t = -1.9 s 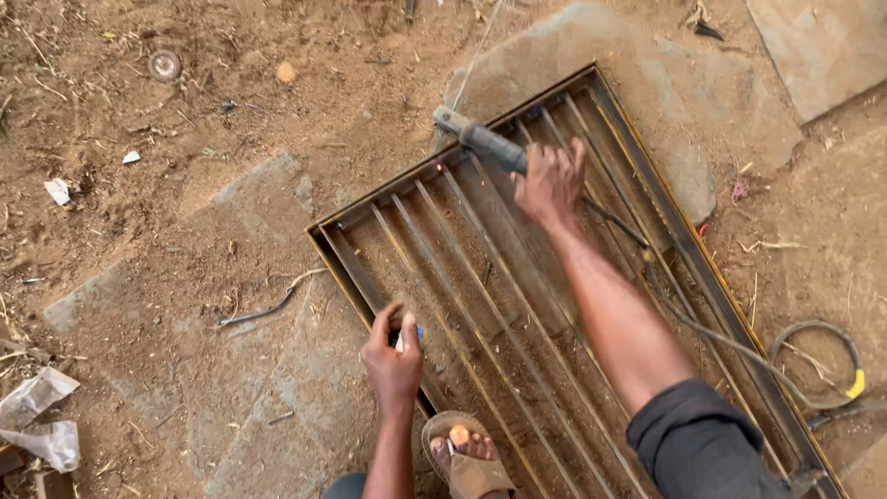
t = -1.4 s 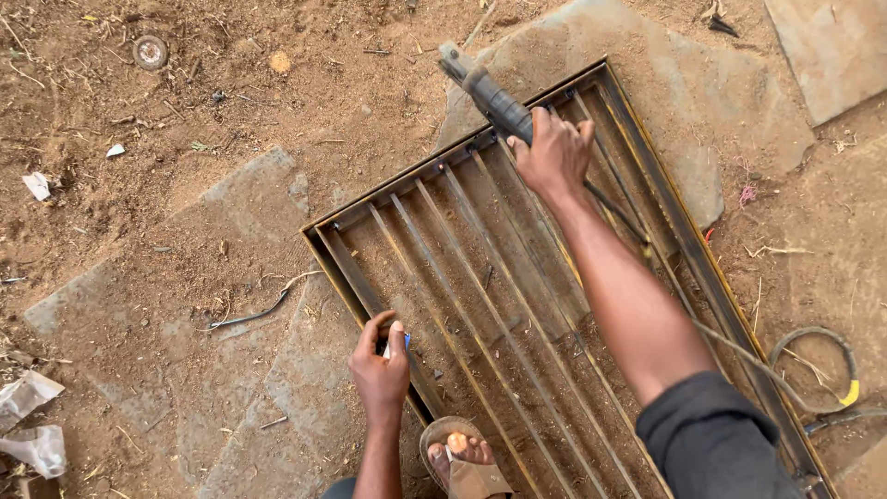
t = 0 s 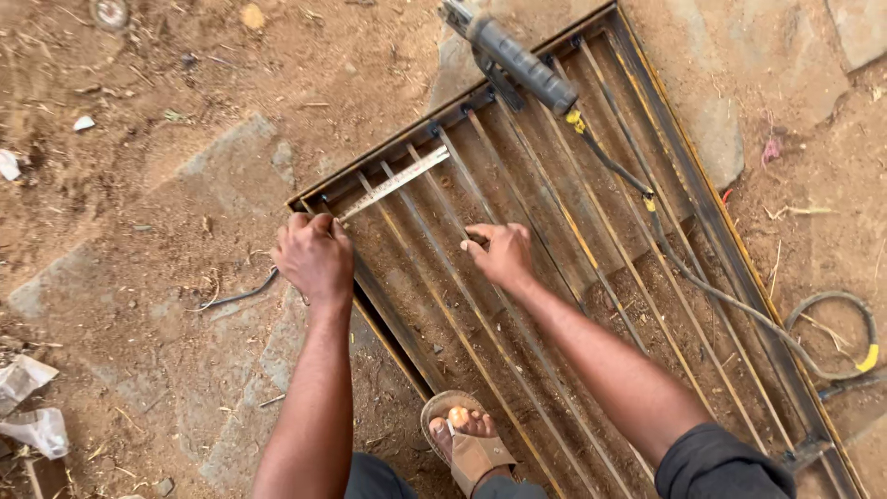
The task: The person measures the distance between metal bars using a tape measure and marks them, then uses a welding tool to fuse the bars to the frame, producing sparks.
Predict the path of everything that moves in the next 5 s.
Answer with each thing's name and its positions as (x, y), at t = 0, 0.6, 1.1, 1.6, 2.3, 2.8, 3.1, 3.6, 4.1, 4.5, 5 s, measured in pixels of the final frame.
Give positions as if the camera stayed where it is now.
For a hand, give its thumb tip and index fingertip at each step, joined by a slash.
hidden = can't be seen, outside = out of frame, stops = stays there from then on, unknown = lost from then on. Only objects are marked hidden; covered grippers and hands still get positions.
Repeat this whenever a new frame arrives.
gray welding electrode holder with rod: (516, 62) (516, 62) (516, 62) (516, 62) (516, 62) (516, 62) (516, 62) (516, 62) (516, 62) (499, 53) (586, 204)
left hand: (333, 223)/(331, 223) (337, 227)/(331, 230) (335, 226)/(329, 226) (336, 224)/(329, 225) (334, 222)/(328, 222) (334, 221)/(326, 223) (334, 220)/(326, 220) (415, 255)/(400, 220) (431, 250)/(449, 213) stops
right hand: (465, 244)/(468, 231) (461, 245)/(465, 233) (465, 246)/(466, 234) (465, 246)/(468, 233) (460, 247)/(465, 233) (463, 239)/(471, 242) (460, 233)/(471, 241) (457, 243)/(467, 225) (463, 242)/(467, 222) (519, 92)/(539, 52) (589, 247)/(562, 227)

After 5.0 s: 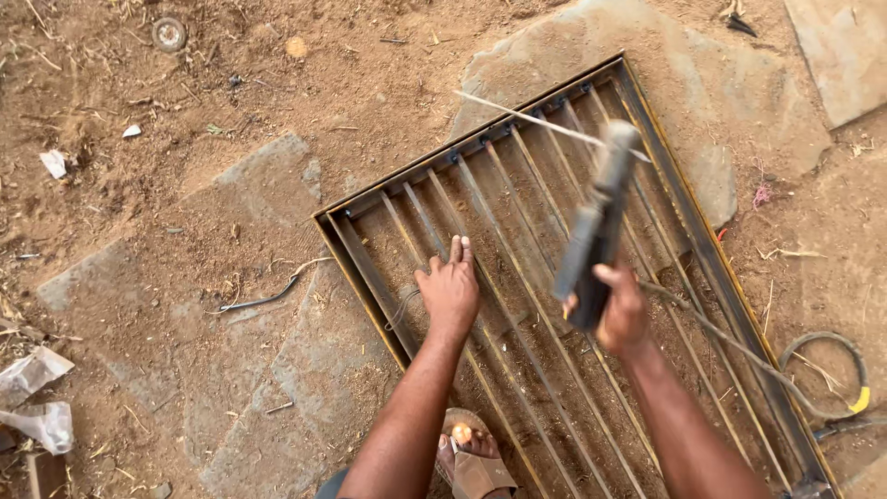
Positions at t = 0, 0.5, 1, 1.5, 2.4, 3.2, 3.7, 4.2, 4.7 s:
gray welding electrode holder with rod: (599, 229) (589, 258) (592, 269) (600, 268) (551, 248) (499, 129) stops
small blue tape measure: hidden hidden hidden hidden hidden (386, 370) (346, 332) (319, 262) (318, 255)
left hand: (451, 270)/(464, 237) (453, 278)/(459, 236) (454, 275)/(464, 237) (457, 278)/(464, 237) (464, 278)/(452, 257) (360, 348)/(384, 333) (362, 327)/(361, 318) (330, 255)/(323, 251) (327, 248)/(325, 246)
right hand: (601, 268)/(574, 250) (580, 293)/(568, 286) (606, 282)/(573, 290) (622, 266)/(583, 288) (532, 300)/(554, 268) (449, 216)/(451, 227) (442, 273)/(438, 267) (452, 275)/(455, 257) (448, 274)/(451, 262)

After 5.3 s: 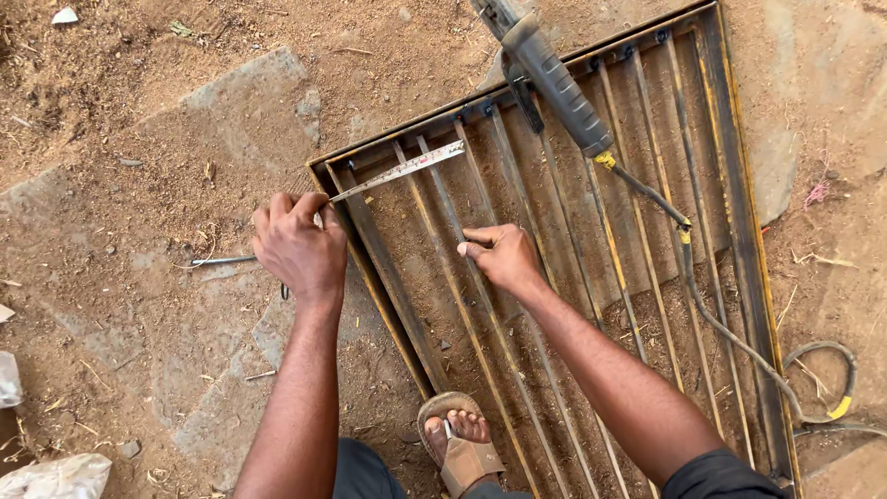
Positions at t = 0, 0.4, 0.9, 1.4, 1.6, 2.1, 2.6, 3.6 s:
gray welding electrode holder with rod: (552, 79) (552, 79) (552, 79) (552, 79) (552, 79) (552, 79) (541, 67) (587, 279)
left hand: (323, 205)/(320, 203) (324, 210)/(320, 207) (322, 208)/(318, 206) (324, 211)/(320, 209) (324, 207)/(320, 205) (450, 265)/(455, 221) (439, 256)/(456, 217) (437, 263)/(455, 217)
right hand: (460, 250)/(463, 234) (461, 250)/(464, 235) (461, 252)/(462, 235) (461, 251)/(463, 235) (461, 250)/(462, 234) (460, 247)/(463, 231) (547, 87)/(581, 49) (580, 307)/(562, 292)

